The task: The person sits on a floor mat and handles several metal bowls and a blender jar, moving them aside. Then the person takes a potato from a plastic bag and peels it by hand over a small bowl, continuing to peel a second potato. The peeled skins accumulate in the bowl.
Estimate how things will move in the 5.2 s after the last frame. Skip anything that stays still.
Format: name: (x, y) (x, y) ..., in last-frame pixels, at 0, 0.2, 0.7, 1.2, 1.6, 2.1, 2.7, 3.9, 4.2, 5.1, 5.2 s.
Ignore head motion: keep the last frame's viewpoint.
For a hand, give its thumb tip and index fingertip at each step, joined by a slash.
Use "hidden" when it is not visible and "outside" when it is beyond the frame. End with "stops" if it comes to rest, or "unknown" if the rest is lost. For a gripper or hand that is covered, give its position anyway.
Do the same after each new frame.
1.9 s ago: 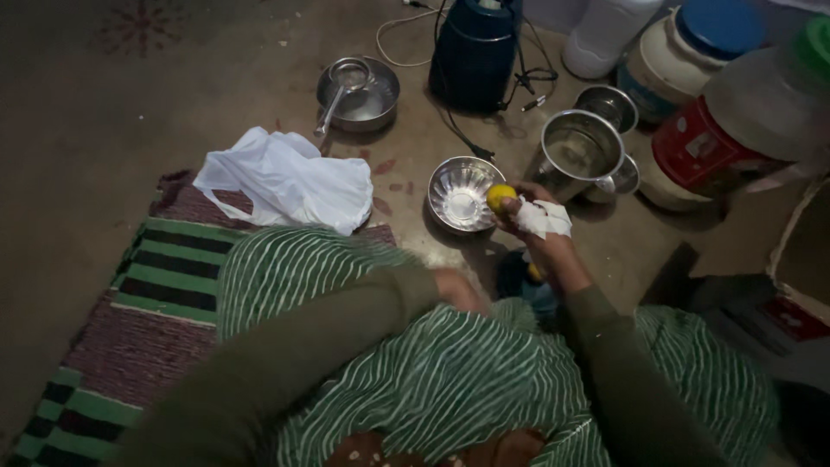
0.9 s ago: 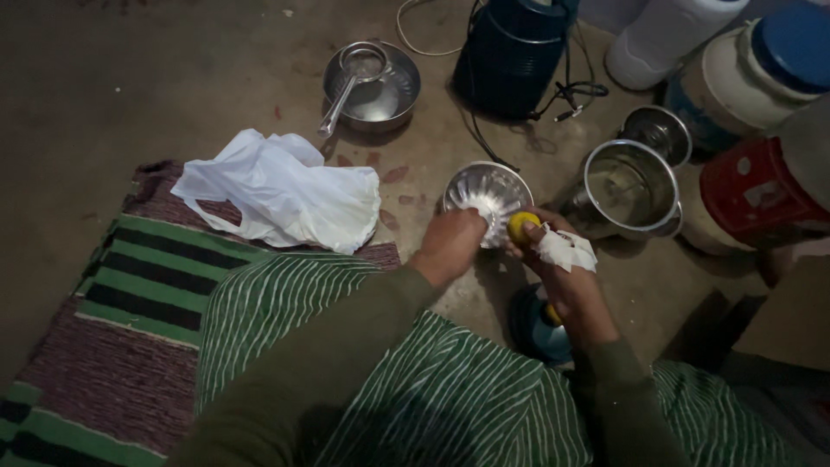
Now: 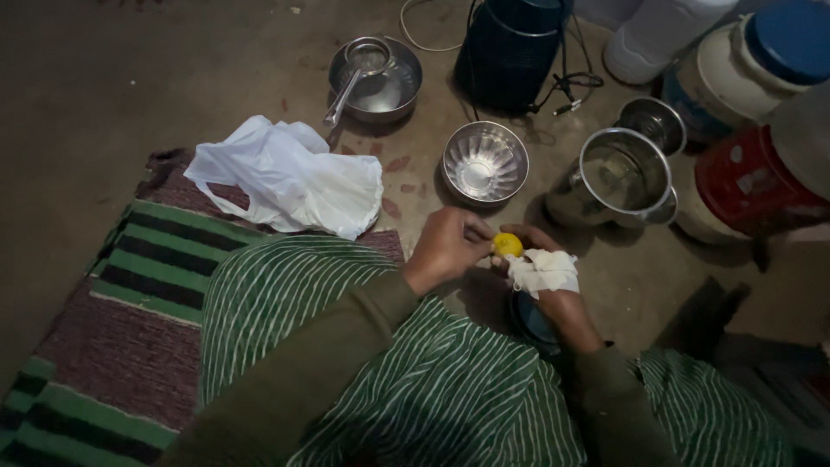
right hand: (503, 260)/(504, 232) (500, 264)/(506, 237) (509, 258)/(514, 240) (499, 267)/(505, 236) (492, 270)/(501, 240) (494, 265)/(502, 238) (482, 266)/(496, 236) (497, 263)/(509, 232) (509, 259)/(511, 238) stops

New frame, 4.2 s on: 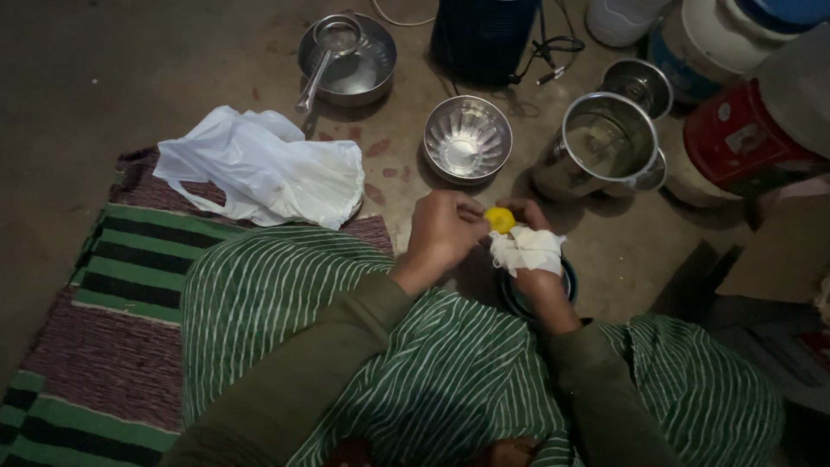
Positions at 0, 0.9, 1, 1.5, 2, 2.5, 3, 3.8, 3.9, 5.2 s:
left hand: (486, 222)/(479, 210) (475, 207)/(481, 207) (481, 212)/(479, 209) (489, 221)/(483, 212) (478, 197)/(482, 197) (496, 219)/(495, 209) (489, 216)/(491, 207) (491, 216)/(486, 208) (488, 221)/(483, 212) (486, 233)/(490, 221)

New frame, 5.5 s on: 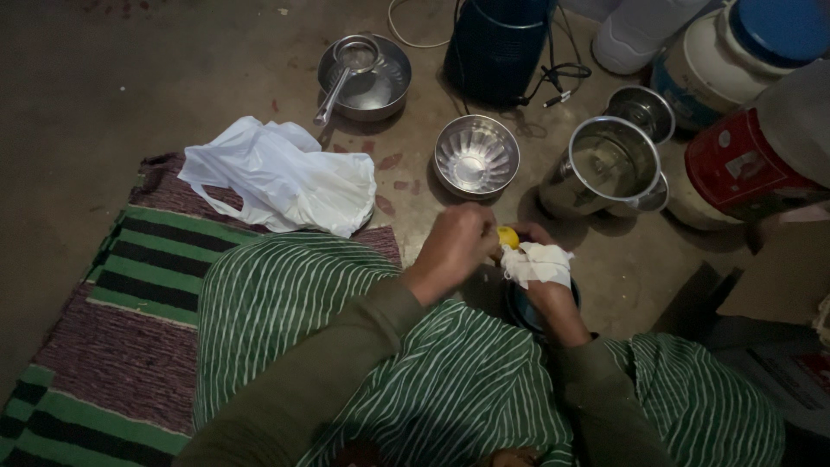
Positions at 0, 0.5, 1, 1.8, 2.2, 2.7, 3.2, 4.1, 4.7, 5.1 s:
left hand: (495, 233)/(489, 231) (488, 223)/(488, 218) (489, 235)/(490, 230) (494, 230)/(488, 228) (467, 210)/(472, 211) (491, 230)/(490, 226) (486, 240)/(483, 236) (488, 232)/(482, 226) (486, 231)/(481, 228) (479, 219)/(480, 224)
right hand: (503, 251)/(507, 233) (493, 249)/(500, 231) (498, 250)/(501, 231) (494, 246)/(505, 225) (504, 241)/(505, 224) (494, 249)/(500, 223) (502, 250)/(497, 230) (491, 252)/(495, 223) (491, 251)/(495, 225) (503, 240)/(505, 214)

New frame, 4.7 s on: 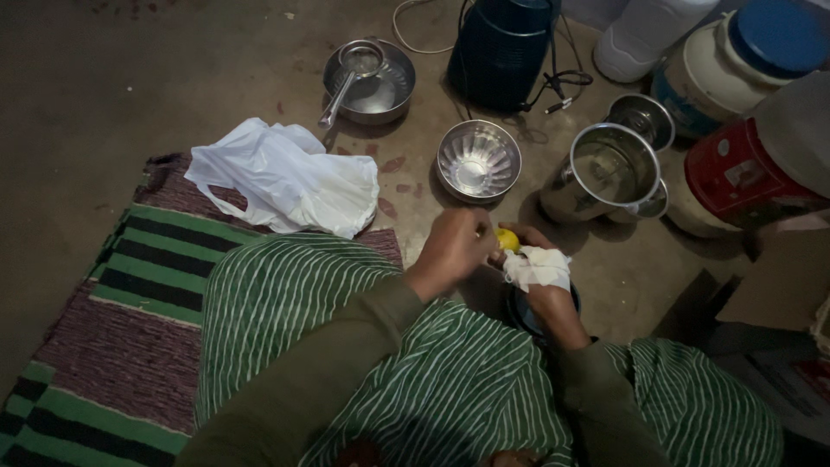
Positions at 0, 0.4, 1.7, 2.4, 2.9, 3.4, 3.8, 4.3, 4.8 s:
left hand: (493, 234)/(488, 231) (486, 222)/(487, 227) (479, 218)/(481, 226) (494, 235)/(490, 235) (489, 226)/(483, 224) (485, 223)/(483, 227) (492, 234)/(492, 229) (478, 227)/(483, 222) (494, 240)/(488, 232)

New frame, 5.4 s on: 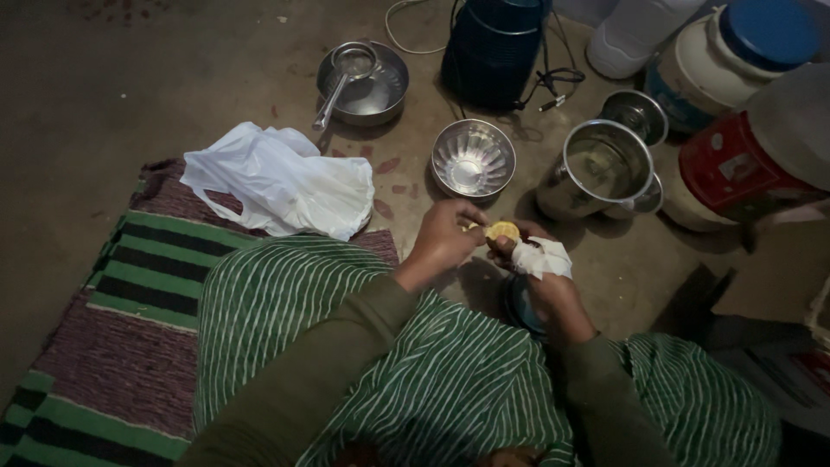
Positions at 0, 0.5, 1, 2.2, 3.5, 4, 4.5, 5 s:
left hand: (483, 232)/(484, 221) (463, 219)/(468, 209) (459, 214)/(468, 211) (479, 228)/(476, 226) (468, 229)/(471, 221) (463, 227)/(467, 228) (476, 235)/(478, 233) (469, 225)/(469, 223)

